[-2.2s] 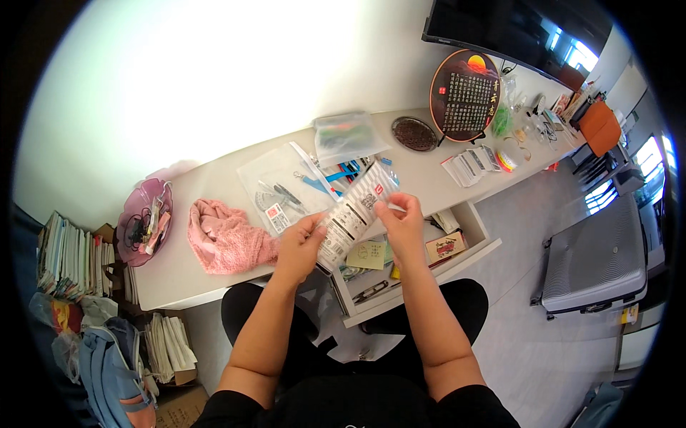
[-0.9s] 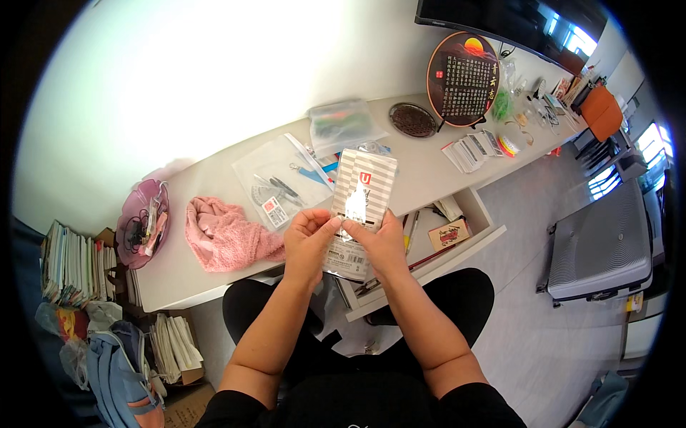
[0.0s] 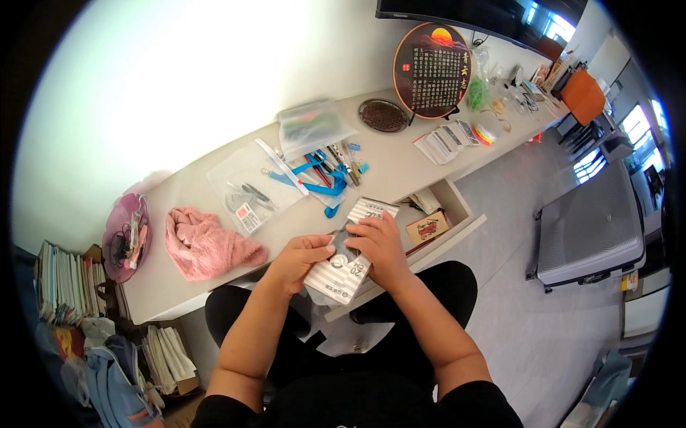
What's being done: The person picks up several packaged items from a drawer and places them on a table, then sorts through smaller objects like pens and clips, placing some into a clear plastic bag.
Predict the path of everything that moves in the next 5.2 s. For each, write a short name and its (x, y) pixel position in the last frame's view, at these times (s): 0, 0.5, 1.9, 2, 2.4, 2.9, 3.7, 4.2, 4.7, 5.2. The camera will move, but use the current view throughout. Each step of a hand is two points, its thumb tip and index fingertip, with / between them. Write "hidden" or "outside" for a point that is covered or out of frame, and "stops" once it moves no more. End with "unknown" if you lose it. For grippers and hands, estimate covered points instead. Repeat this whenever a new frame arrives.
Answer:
striped gel pen refill package: (349, 251) (332, 220) (230, 234) stops
bunch of clear pen refills: hidden hidden hidden hidden (404, 243) (397, 247) (398, 241) (410, 199) (402, 202) (391, 205)
red-bordered card: hidden hidden hidden hidden hidden hidden hidden (374, 231) (337, 230) (349, 226)
red pencil: hidden hidden (391, 222) (391, 222) (405, 226) hidden hidden (400, 190) (341, 181) (345, 180)
left hand: (330, 245)/(340, 244) (312, 234)/(313, 224) (398, 276)/(396, 251) (398, 272)/(392, 250) (401, 272)/(401, 264) (399, 272)/(400, 267) (368, 265)/(365, 255) (383, 244)/(373, 232) (338, 219)/(352, 217) (363, 230)/(359, 217)
right hand: (359, 251)/(351, 241) (339, 229)/(335, 226) (388, 203)/(391, 181) (387, 207)/(391, 188) (417, 238)/(407, 221) (405, 243)/(396, 234) (406, 239)/(396, 233) (388, 195)/(384, 189) (398, 187)/(392, 184) (375, 201)/(372, 195)

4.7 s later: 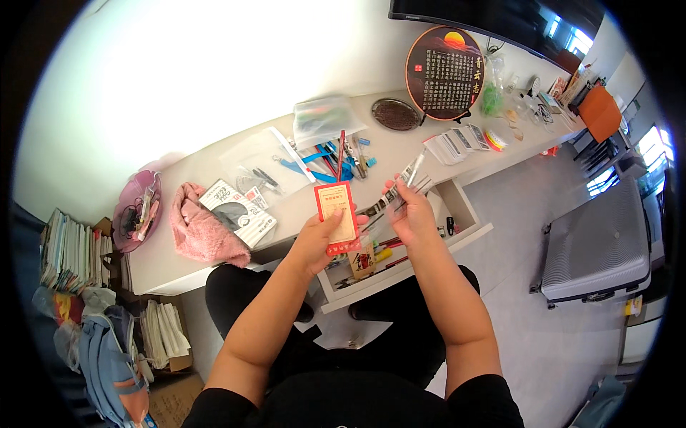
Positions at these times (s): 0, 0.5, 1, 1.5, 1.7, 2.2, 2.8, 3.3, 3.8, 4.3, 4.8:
clear zip bag with red slider: (268, 169) (268, 169) (268, 169) (268, 169) (268, 169) (268, 169) (268, 169) (258, 165) (303, 184) (292, 194) (308, 213)
bunch of clear pen refills: (401, 193) (389, 193) (400, 205) (403, 195) (411, 185) (394, 196) (407, 229) (420, 210) (339, 197) (334, 222) (353, 253)
red-bordered card: (338, 217) (349, 214) (332, 219) (337, 223) (332, 226) (342, 217) (358, 254) hidden hidden hidden hidden
red pencil: (341, 166) (345, 165) (364, 193) (346, 173) (336, 170) (365, 167) (382, 252) (375, 265) hidden hidden hidden
left hand: (339, 206)/(353, 206) (362, 218)/(360, 207) (332, 208)/(331, 201) (351, 229)/(352, 214) (340, 224)/(345, 214) (358, 217)/(361, 213) (370, 273)/(360, 261) (286, 188)/(286, 185) (315, 233)/(314, 220) (308, 233)/(303, 228) (323, 252)/(319, 259)
right hand: (400, 181)/(396, 177) (376, 191)/(374, 186) (404, 194)/(391, 199) (374, 195)/(376, 195) (375, 189)/(384, 195) (362, 196)/(371, 201) (407, 219)/(404, 219) (430, 193)/(418, 189) (321, 175)/(324, 179) (311, 215)/(318, 221) (329, 246)/(340, 258)

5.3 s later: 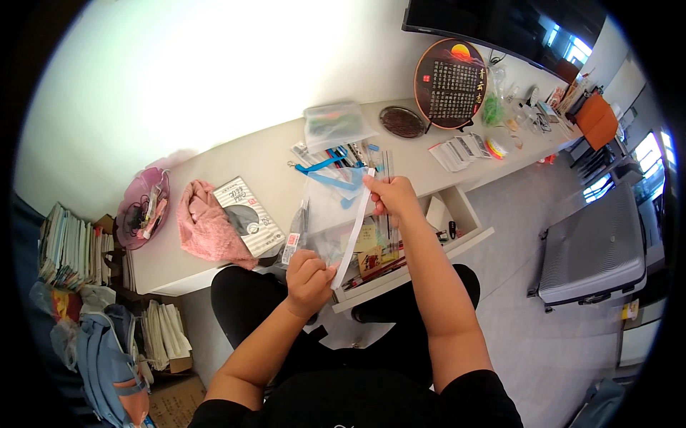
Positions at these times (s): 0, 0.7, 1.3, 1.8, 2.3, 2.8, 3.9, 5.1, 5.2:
clear zip bag with red slider: (327, 221) (321, 221) (340, 247) (320, 216) (337, 218) (372, 213) (374, 233) (395, 256) (394, 253)
bunch of clear pen refills: (386, 193) (380, 217) (371, 201) (370, 201) (399, 231) (404, 232) (406, 224) (396, 244) (395, 244)
left hand: (338, 266)/(330, 273) (369, 275)/(345, 250) (309, 195)/(306, 180) (271, 174)/(272, 177) (292, 162)/(296, 163) (363, 228)/(346, 236) (364, 243)/(355, 249) (401, 293)/(408, 280) (399, 289)/(407, 275)
right hand: (365, 178)/(375, 191) (352, 206)/(354, 210) (343, 223)/(349, 221) (354, 223)/(360, 218) (384, 257)/(383, 253) (370, 244)/(388, 247) (395, 216)/(381, 212) (418, 268)/(412, 260) (416, 267)/(410, 258)

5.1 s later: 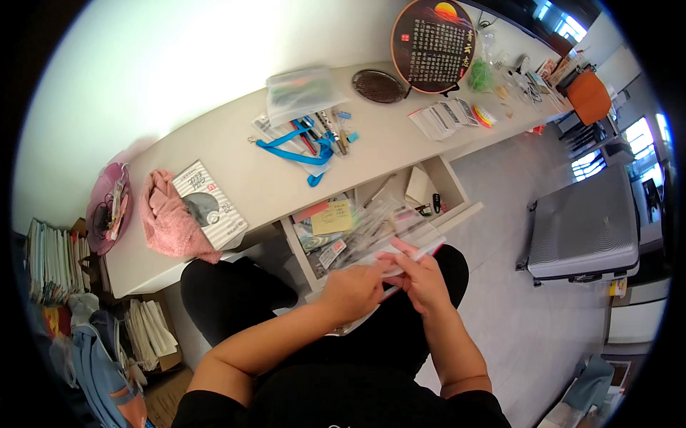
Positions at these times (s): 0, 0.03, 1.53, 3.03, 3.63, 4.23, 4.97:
clear zip bag with red slider: (370, 241) (369, 238) (339, 208) (349, 223) (344, 235) (352, 227) (342, 207)
bunch of short red and black pencils: hidden hidden hidden (396, 182) (346, 237) (340, 246) (342, 209)
left hand: (379, 281)/(386, 266) (376, 277)/(385, 261) (314, 213)/(328, 199) (342, 214)/(356, 205) (342, 213)/(354, 205) (344, 215)/(355, 206) (317, 200)/(328, 187)
right hand: (398, 253)/(392, 241) (394, 251)/(388, 239) (386, 219)/(382, 216) (376, 194)/(377, 189) (376, 216)/(376, 215) (371, 239)/(373, 236) (407, 231)/(404, 226)

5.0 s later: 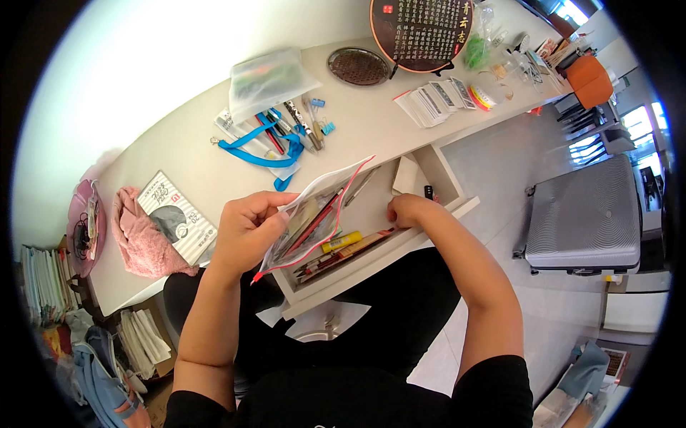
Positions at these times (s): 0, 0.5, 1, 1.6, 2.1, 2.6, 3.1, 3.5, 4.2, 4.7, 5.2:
clear zip bag with red slider: (313, 221) (312, 221) (313, 223) (316, 223) (321, 218) (323, 220) (316, 227) (316, 226) (329, 232) (328, 233) (334, 240)
pair of long red pencils: (359, 248) (358, 234) (347, 242) (336, 251) (362, 246) (301, 319) (257, 281) (276, 273) (317, 208) (312, 210) (330, 222)
left hand: (283, 215)/(296, 198) (286, 217)/(298, 199) (291, 218)/(303, 200) (294, 216)/(306, 201) (301, 212)/(313, 199) (304, 213)/(314, 200) (299, 210)/(311, 198) (298, 213)/(310, 198) (306, 222)/(320, 209) (305, 221)/(318, 208) (314, 231)/(325, 216)
right hand: (397, 227)/(393, 221) (399, 232)/(396, 229) (365, 243)/(364, 242) (360, 256)/(364, 249) (415, 216)/(406, 215) (442, 185)/(430, 174) (346, 210)/(332, 205) (356, 204)/(346, 201) (374, 183)/(370, 177) (375, 194)/(366, 186) (360, 202)/(369, 200)

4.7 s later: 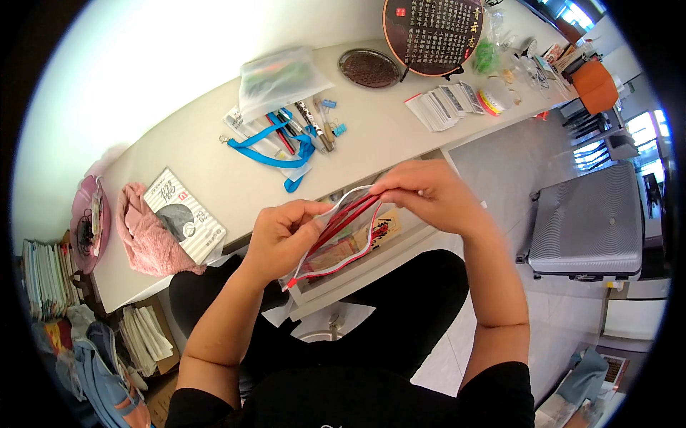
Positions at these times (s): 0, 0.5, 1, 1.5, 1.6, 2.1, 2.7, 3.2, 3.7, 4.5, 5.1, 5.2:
clear zip bag with red slider: (339, 235) (343, 242) (332, 224) (332, 224) (332, 223) (333, 223) (332, 223) (332, 223) (333, 221) (332, 228) (325, 217) (324, 217)
pair of long red pencils: (343, 219) (345, 225) (331, 215) (338, 203) (338, 202) (339, 200) (339, 197) (338, 198) (339, 205) (328, 222) (325, 214) (324, 214)
left hand: (316, 223)/(328, 210) (324, 233)/(335, 218) (306, 218)/(318, 203) (306, 218)/(318, 203) (306, 218)/(318, 203) (306, 216)/(319, 202) (308, 215)/(320, 200) (308, 214)/(321, 200) (309, 212)/(321, 197) (313, 215)/(326, 201) (300, 208)/(311, 194) (302, 208)/(312, 193)
right hand: (386, 198)/(378, 189) (369, 205)/(378, 203) (396, 190)/(399, 187) (383, 248)/(378, 249) (382, 249)/(379, 249) (385, 250)/(383, 247) (385, 253)/(377, 250) (376, 255)/(372, 253) (361, 246)/(361, 239) (367, 218)/(363, 214) (393, 196)/(389, 194) (386, 222)/(381, 217)

